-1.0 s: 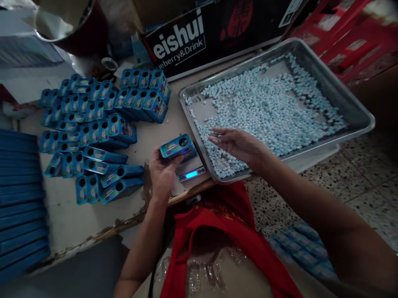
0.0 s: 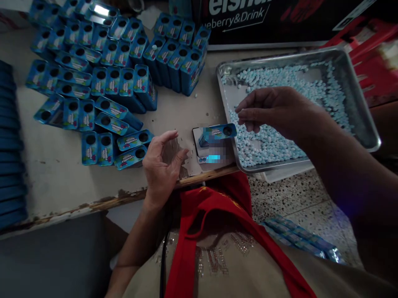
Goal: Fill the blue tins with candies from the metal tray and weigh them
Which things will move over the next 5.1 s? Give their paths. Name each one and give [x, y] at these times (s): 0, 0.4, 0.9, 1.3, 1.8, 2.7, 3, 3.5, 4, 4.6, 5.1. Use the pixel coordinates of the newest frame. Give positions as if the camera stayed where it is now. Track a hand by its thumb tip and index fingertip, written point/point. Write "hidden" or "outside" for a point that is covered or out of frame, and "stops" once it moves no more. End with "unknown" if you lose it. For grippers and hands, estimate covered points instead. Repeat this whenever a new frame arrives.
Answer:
blue candy tin: [217, 134] [217, 134] [217, 134] [217, 134] [247, 120] [236, 117] [217, 129] [215, 134] [215, 134] [215, 134] [230, 137]
left hand: [188, 150]/[177, 134] [194, 149]/[186, 134] [198, 148]/[192, 132] [200, 148]/[192, 132] [238, 129]/[256, 123] [224, 123]/[226, 111] [218, 138]/[205, 125] [204, 147]/[188, 124] [199, 147]/[187, 126] [207, 148]/[196, 128] [220, 148]/[231, 136]
right hand: [233, 116]/[237, 114] [235, 120]/[238, 115] [235, 127]/[235, 118] [236, 124]/[234, 123] [258, 107]/[248, 117] [255, 109]/[257, 115] [249, 128]/[247, 119] [245, 119]/[241, 116] [228, 130]/[225, 127] [228, 134]/[224, 132] [245, 125]/[244, 125]

